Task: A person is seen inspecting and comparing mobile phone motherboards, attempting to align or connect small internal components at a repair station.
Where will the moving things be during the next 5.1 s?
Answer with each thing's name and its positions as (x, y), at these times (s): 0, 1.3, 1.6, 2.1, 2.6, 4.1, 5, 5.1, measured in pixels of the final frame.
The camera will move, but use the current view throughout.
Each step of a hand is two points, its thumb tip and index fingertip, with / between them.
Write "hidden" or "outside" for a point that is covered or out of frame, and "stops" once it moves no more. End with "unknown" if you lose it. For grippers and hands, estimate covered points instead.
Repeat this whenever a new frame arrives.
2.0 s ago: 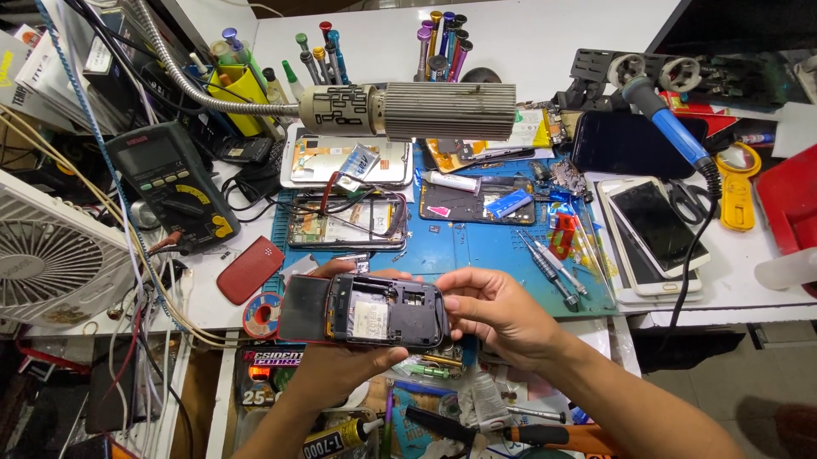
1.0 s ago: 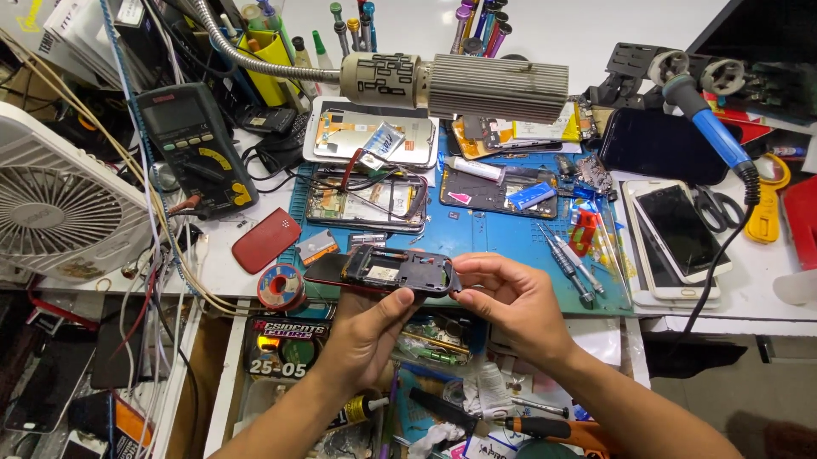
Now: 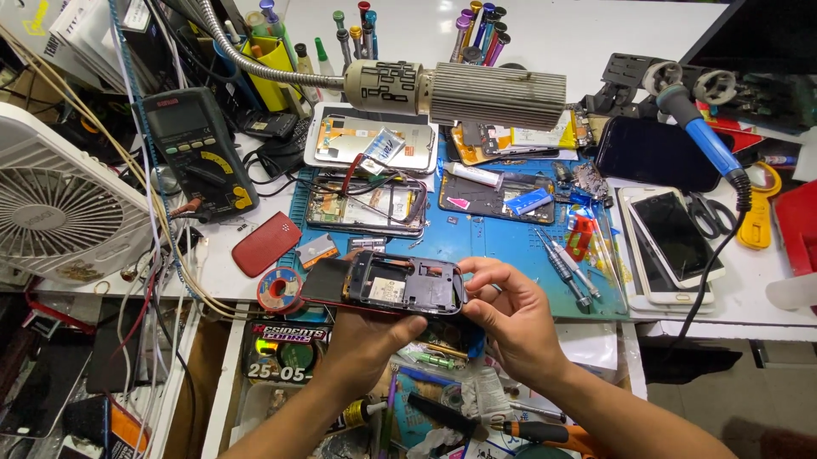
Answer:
opened black and red slider phone: (384, 284) (385, 304) (383, 302) (383, 302) (381, 290) (379, 287) (376, 297) (373, 291)
black plastic phone midframe: (403, 283) (409, 304) (407, 301) (406, 302) (400, 287) (398, 283) (399, 294) (394, 287)
left hand: (424, 318)/(390, 260) (430, 346)/(381, 268) (427, 343)/(409, 269) (420, 347)/(424, 292) (410, 326)/(404, 283) (408, 305)/(393, 273) (423, 335)/(412, 278) (415, 324)/(404, 271)
right hand: (469, 307)/(473, 290) (477, 333)/(481, 307) (473, 334)/(478, 311) (473, 337)/(477, 311) (460, 325)/(462, 304) (453, 305)/(452, 288) (464, 326)/(463, 296) (451, 326)/(457, 294)

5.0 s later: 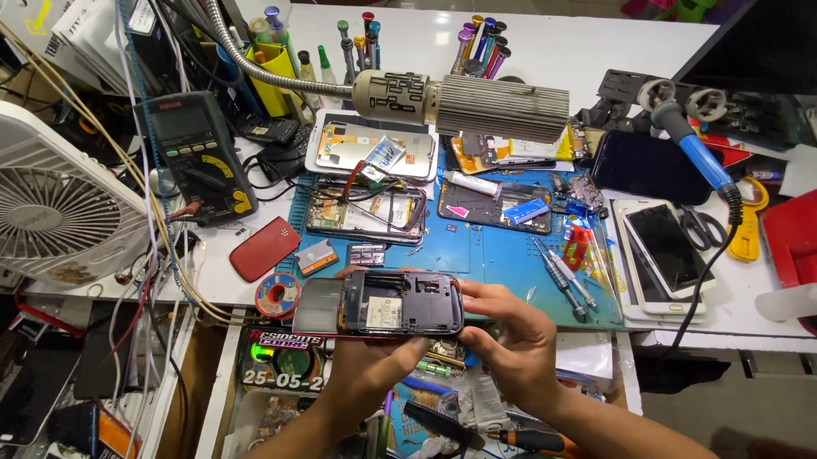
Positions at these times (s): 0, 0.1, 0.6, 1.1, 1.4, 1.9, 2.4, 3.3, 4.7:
opened black and red slider phone: (379, 305) (376, 299) (394, 300) (394, 302) (393, 301) (392, 302) (393, 300) (401, 304) (413, 308)
black plastic phone midframe: (402, 302) (397, 295) (408, 296) (409, 298) (410, 298) (409, 299) (410, 298) (418, 303) (425, 307)
left hand: (426, 343)/(415, 286) (417, 333)/(406, 279) (408, 317)/(420, 287) (411, 320)/(421, 287) (413, 324)/(412, 284) (413, 326)/(409, 285) (421, 326)/(409, 290) (428, 330)/(413, 293) (425, 327)/(448, 322)
right hand: (466, 335)/(466, 305) (453, 334)/(459, 303) (454, 317)/(463, 309) (456, 321)/(464, 313) (456, 328)/(463, 322) (455, 326)/(458, 327) (464, 330)/(462, 321) (467, 340)/(468, 323) (461, 356)/(463, 302)

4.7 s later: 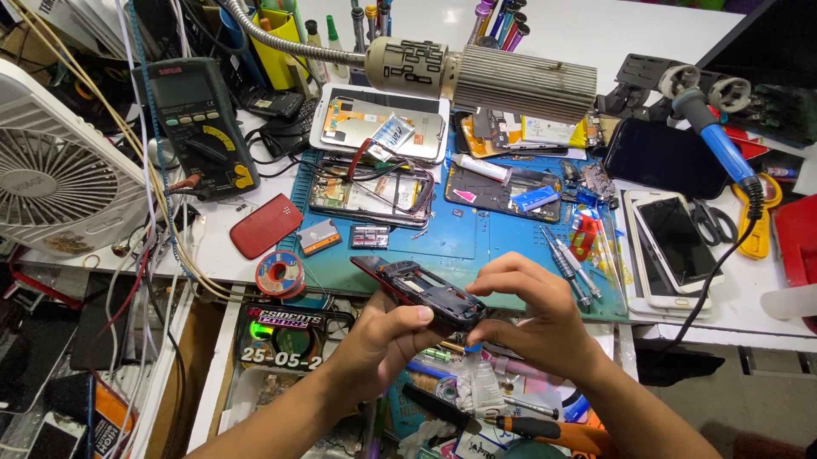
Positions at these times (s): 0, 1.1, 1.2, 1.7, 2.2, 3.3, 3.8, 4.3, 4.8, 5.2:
opened black and red slider phone: (419, 292) (417, 295) (416, 294) (413, 292) (413, 294) (416, 292) (413, 290) (409, 291) (402, 308) (402, 307)
black plastic phone midframe: (431, 292) (427, 292) (426, 291) (426, 290) (427, 294) (430, 291) (427, 289) (426, 292) (427, 314) (426, 312)
left hand: (431, 312)/(453, 308) (405, 310)/(443, 298) (405, 308)/(443, 295) (416, 311)/(442, 286) (422, 312)/(437, 292) (424, 311)/(446, 298) (421, 309)/(430, 289) (424, 320)/(430, 292) (434, 359)/(408, 264) (427, 357)/(403, 247)
right hand: (467, 343)/(471, 289) (475, 324)/(472, 319) (475, 321)/(470, 316) (477, 313)/(486, 293) (481, 316)/(470, 302) (483, 319)/(471, 311) (474, 317)/(476, 307) (483, 324)/(476, 317) (515, 321)/(496, 325) (501, 324)/(495, 323)

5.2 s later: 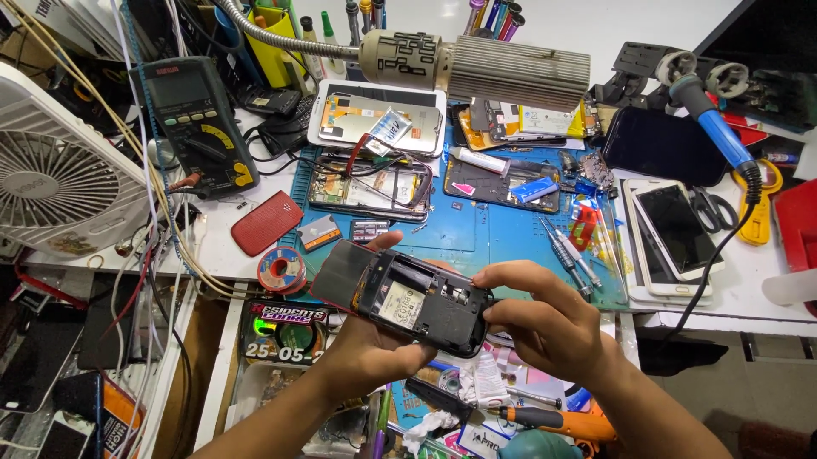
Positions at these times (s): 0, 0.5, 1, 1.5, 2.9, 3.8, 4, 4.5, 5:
opened black and red slider phone: (401, 298) (393, 284) (387, 273) (387, 272) (387, 274) (384, 270) (372, 260) stops
black plastic phone midframe: (425, 303) (403, 283) (401, 271) (401, 270) (401, 272) (398, 269) (385, 257) stops
small black plastic button strip: hidden hidden hidden hidden hidden (467, 284) (452, 271) (458, 263) (457, 265)
left hand: (427, 348)/(401, 240) (385, 310)/(436, 277) (388, 293)/(430, 276) (388, 292)/(425, 278) (395, 296)/(421, 267) (388, 292)/(421, 267) (378, 281)/(413, 259) stops
right hand: (500, 314)/(493, 313) (462, 314)/(472, 302) (460, 295)/(455, 286) (457, 298)/(453, 284) (460, 296)/(460, 285) (469, 292)/(466, 276) (469, 280)/(461, 274) (474, 272)/(476, 276) (473, 272)/(474, 276)

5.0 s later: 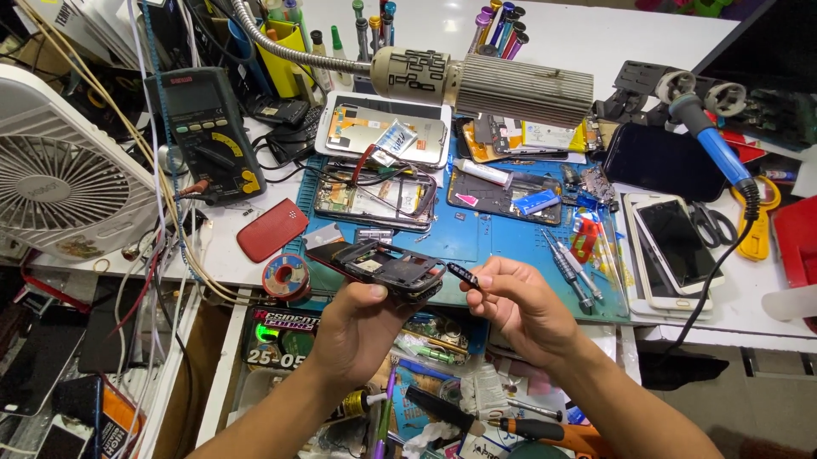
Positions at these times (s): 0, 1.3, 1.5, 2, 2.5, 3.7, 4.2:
opened black and red slider phone: (377, 265) (385, 274) (391, 277) (389, 278) (384, 277) (390, 282) (390, 281)
black plastic phone midframe: (391, 264) (399, 272) (404, 276) (403, 278) (400, 275) (409, 280) (408, 279)
small black plastic button strip: (462, 274) (455, 295) (461, 295) (485, 294) (482, 272) hidden hidden
left hand: (381, 289)/(415, 269) (392, 298)/(423, 270) (394, 305)/(426, 271) (398, 308)/(417, 260) (400, 306)/(400, 260) (415, 315)/(413, 275) (409, 307)/(402, 266)
right hand: (478, 281)/(479, 285) (459, 306)/(445, 290) (460, 311)/(454, 295) (479, 305)/(485, 291) (478, 283)/(481, 272) (467, 300)/(470, 292) (463, 296)/(465, 280)

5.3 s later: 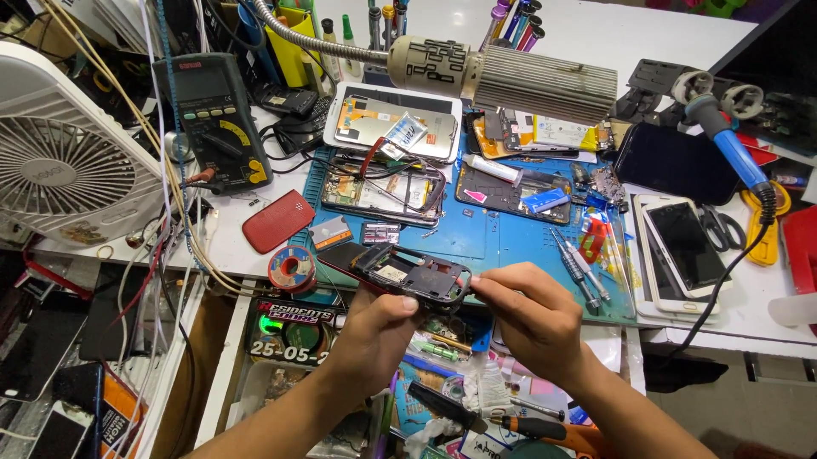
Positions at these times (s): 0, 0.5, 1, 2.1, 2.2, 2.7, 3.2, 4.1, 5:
opened black and red slider phone: (394, 273) (393, 274) (392, 274) (408, 274) (410, 273) (414, 271) (417, 271) (414, 272) (436, 302)
black plastic phone midframe: (412, 273) (410, 271) (411, 274) (426, 271) (428, 270) (432, 268) (435, 269) (433, 269) (436, 174)
left hand: (412, 302)/(412, 263) (416, 296)/(406, 270) (430, 303)/(436, 275) (410, 292)/(425, 285) (409, 292)/(425, 285) (411, 289)/(426, 282) (410, 290)/(427, 281) (413, 292)/(427, 286) (447, 332)/(436, 283)
right hand: (483, 295)/(473, 283) (468, 298)/(467, 287) (473, 305)/(469, 290) (482, 303)/(472, 292) (484, 302)/(473, 290) (487, 298)/(474, 287) (487, 301)/(476, 288) (489, 307)/(478, 291) (479, 305)/(469, 299)

